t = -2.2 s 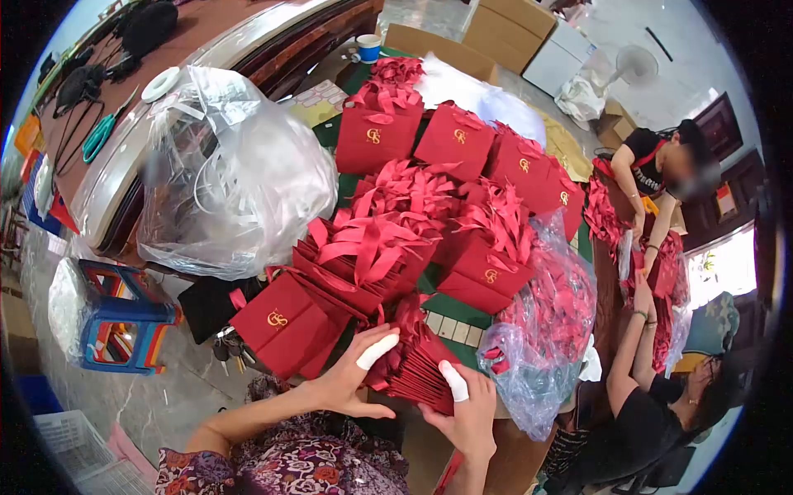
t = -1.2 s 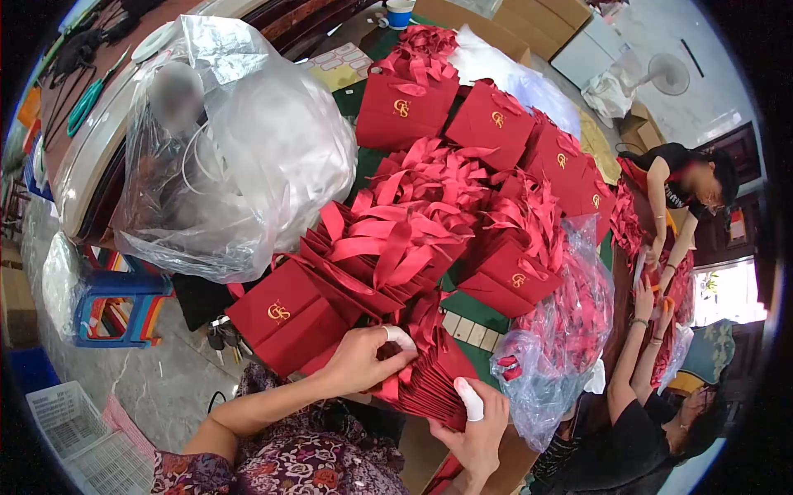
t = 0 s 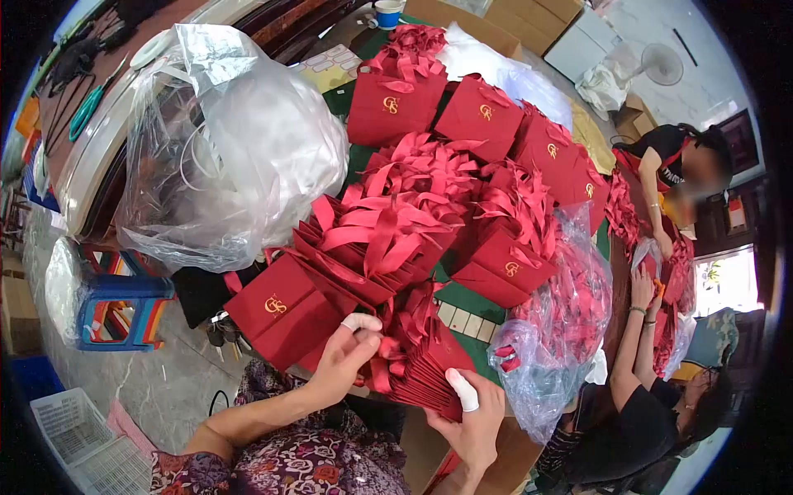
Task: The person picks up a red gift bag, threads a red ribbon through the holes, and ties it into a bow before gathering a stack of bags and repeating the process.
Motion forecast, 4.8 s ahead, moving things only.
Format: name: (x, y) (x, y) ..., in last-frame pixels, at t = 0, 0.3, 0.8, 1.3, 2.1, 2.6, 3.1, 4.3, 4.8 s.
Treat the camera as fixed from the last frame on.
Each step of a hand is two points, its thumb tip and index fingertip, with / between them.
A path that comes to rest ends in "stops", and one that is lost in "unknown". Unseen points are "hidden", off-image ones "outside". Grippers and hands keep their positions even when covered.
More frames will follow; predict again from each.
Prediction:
stack of red gift bags with ribbon handles: (424, 364) (419, 368) (405, 371) (460, 374) (447, 408) (449, 423) (449, 426) (451, 386) (444, 362)
left hand: (376, 341)/(378, 331) (361, 346)/(357, 318) (364, 420)/(373, 402) (390, 401)/(389, 360) (403, 380)/(403, 373) (432, 351)/(419, 323) (431, 365)/(426, 360) (441, 400)/(421, 327) (417, 400)/(420, 316)
right hand: (432, 411)/(452, 372) (431, 410)/(457, 370) (430, 405)/(452, 371) (493, 380)/(498, 359) (479, 409)/(483, 391) (488, 426)/(489, 401) (486, 430)/(485, 408) (459, 399)/(480, 372) (424, 390)/(457, 358)

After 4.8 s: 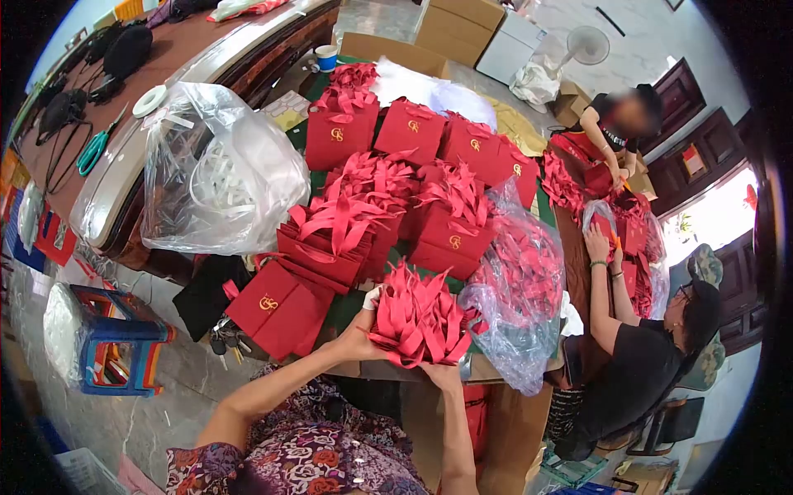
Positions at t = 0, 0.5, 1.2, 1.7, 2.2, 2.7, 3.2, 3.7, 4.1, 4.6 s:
stack of red gift bags with ribbon handles: (416, 329) (411, 334) (458, 341) (526, 304) (552, 283) (568, 288) (581, 289) (567, 294) (555, 292) (572, 297)
left hand: (400, 362)/(384, 286) (408, 332)/(379, 292) (456, 322)/(450, 298) (546, 294)/(533, 252) (573, 265)/(562, 241) (617, 272)/(598, 269) (590, 279)/(590, 264) (572, 307)/(581, 271) (563, 344)/(586, 269) (571, 373)/(600, 344)
right hand: (408, 362)/(430, 330) (420, 343)/(434, 316) (474, 347)/(484, 316) (573, 291)/(549, 280) (588, 265)/(568, 260) (592, 275)/(572, 262) (603, 288)/(588, 269) (593, 293)/(580, 275) (592, 288)/(577, 271) (583, 290)/(571, 273)

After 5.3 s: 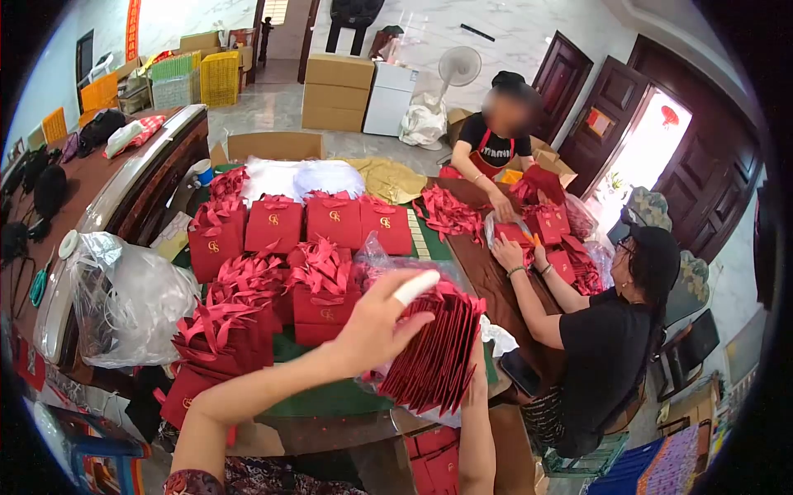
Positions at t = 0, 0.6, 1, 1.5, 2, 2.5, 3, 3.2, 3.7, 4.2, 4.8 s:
stack of red gift bags with ribbon handles: (434, 349) (433, 371) (431, 351) (443, 325) (463, 274) (465, 259) (470, 238) (477, 248) (476, 247) (468, 229) (449, 208)
left hand: (430, 317)/(434, 277) (450, 274)/(448, 271) (430, 290)/(429, 285) (429, 251)/(431, 241) (468, 243)/(460, 260) (472, 242)/(470, 243) (463, 225)/(465, 230) (472, 235)/(474, 236) (473, 234)/(475, 237) (460, 216)/(463, 219) (444, 198)/(445, 197)

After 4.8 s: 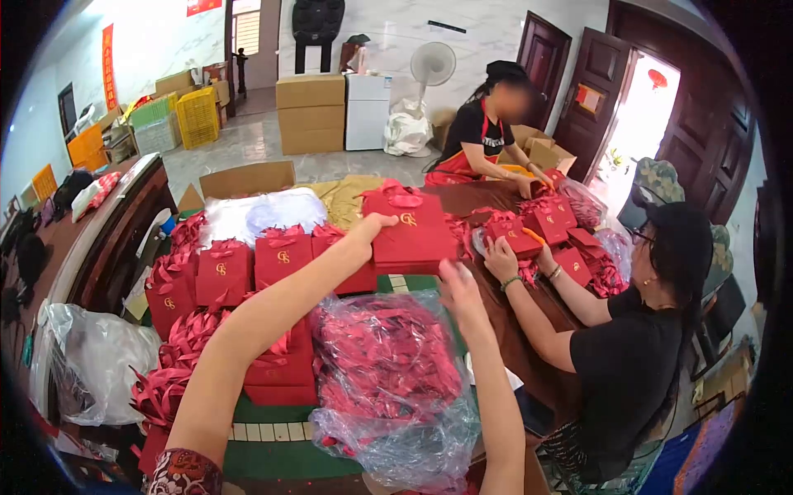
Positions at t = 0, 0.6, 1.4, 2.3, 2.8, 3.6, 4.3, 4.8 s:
stack of red gift bags with ribbon handles: (409, 229) (407, 233) (425, 236) (411, 236) (408, 257) (412, 251) (405, 251) (405, 251)
left hand: (399, 218)/(403, 216) (402, 219)/(400, 219) (421, 232)/(415, 247) (403, 223)/(399, 226) (370, 230)/(375, 227) (140, 402)/(144, 378) (248, 468)/(234, 437) (267, 399)/(231, 370)
right hand: (444, 265)/(449, 263) (427, 234)/(424, 232) (416, 257)/(417, 242) (431, 242)/(430, 243) (423, 260)/(426, 267) (439, 260)/(461, 265) (291, 417)/(308, 393) (296, 368)/(310, 354)

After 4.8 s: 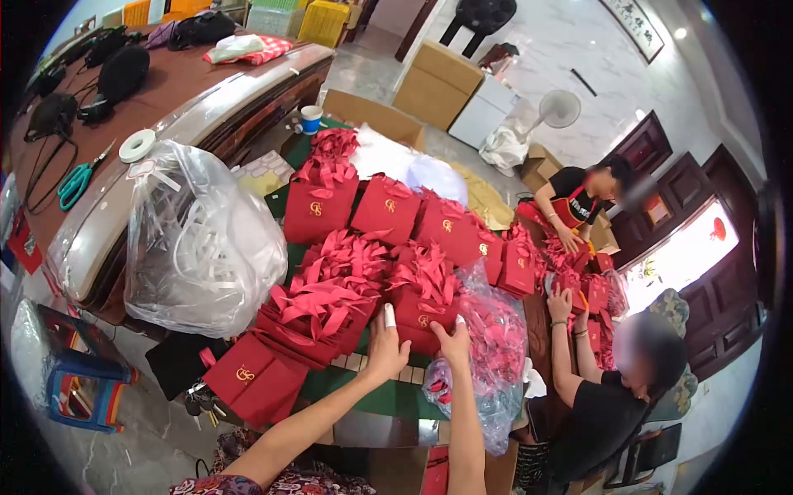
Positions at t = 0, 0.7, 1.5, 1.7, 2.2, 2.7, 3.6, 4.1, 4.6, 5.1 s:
stack of red gift bags with ribbon handles: (421, 311) (427, 307) (426, 300) (427, 298) (430, 296) (429, 299) stops
left hand: (407, 341)/(385, 305) (413, 332)/(392, 294) (421, 313)/(394, 279) (425, 318)/(403, 283) (426, 315)/(396, 282) (427, 312)/(396, 279) (430, 308)/(393, 275) (429, 308)/(393, 274) (430, 300)/(394, 278) (440, 303)/(401, 272)
right hand: (434, 322)/(446, 314) (438, 319)/(440, 313) (438, 301)/(443, 291) (442, 301)/(442, 296) (444, 301)/(443, 297) (444, 300)/(441, 296) (444, 299)/(440, 294) (442, 299)/(439, 293) (446, 296)/(441, 291) (450, 302)/(443, 296)

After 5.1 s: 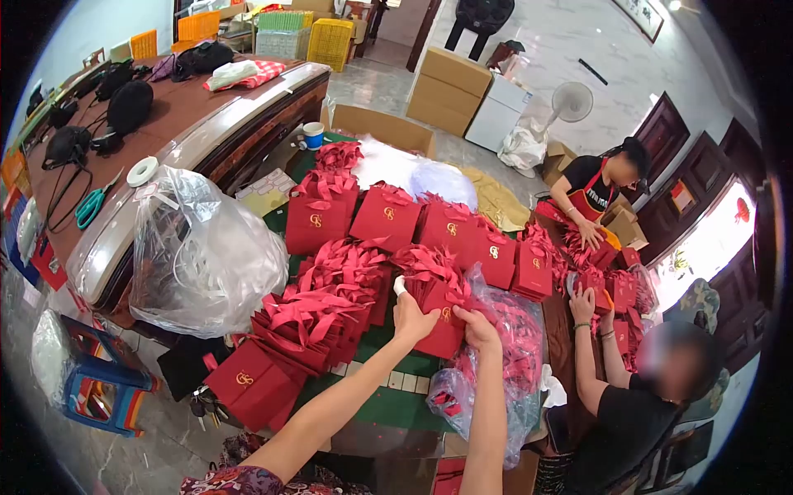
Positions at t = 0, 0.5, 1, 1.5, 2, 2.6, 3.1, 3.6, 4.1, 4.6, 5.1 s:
stack of red gift bags with ribbon handles: (434, 309) (484, 290) (427, 359) (416, 367) (423, 360) (407, 410) (393, 381) (408, 398) (409, 409) (413, 411) (402, 412)
left hand: (440, 309)/(399, 279) (467, 330)/(448, 278) (418, 362)/(418, 341) (394, 367)/(406, 363) (388, 367)/(410, 366) (369, 421)/(385, 399) (360, 384)/(384, 378) (386, 420)/(394, 405) (371, 383)/(377, 371) (383, 394)/(390, 372) (385, 406)/(391, 380)
right hand: (454, 308)/(448, 302) (483, 328)/(478, 309) (445, 348)/(466, 335) (454, 275)/(461, 254) (480, 334)/(474, 321) (444, 376)/(432, 360) (404, 454)/(457, 410) (413, 427)/(442, 418) (413, 443)/(440, 432) (406, 449)/(442, 434) (389, 446)/(429, 431)

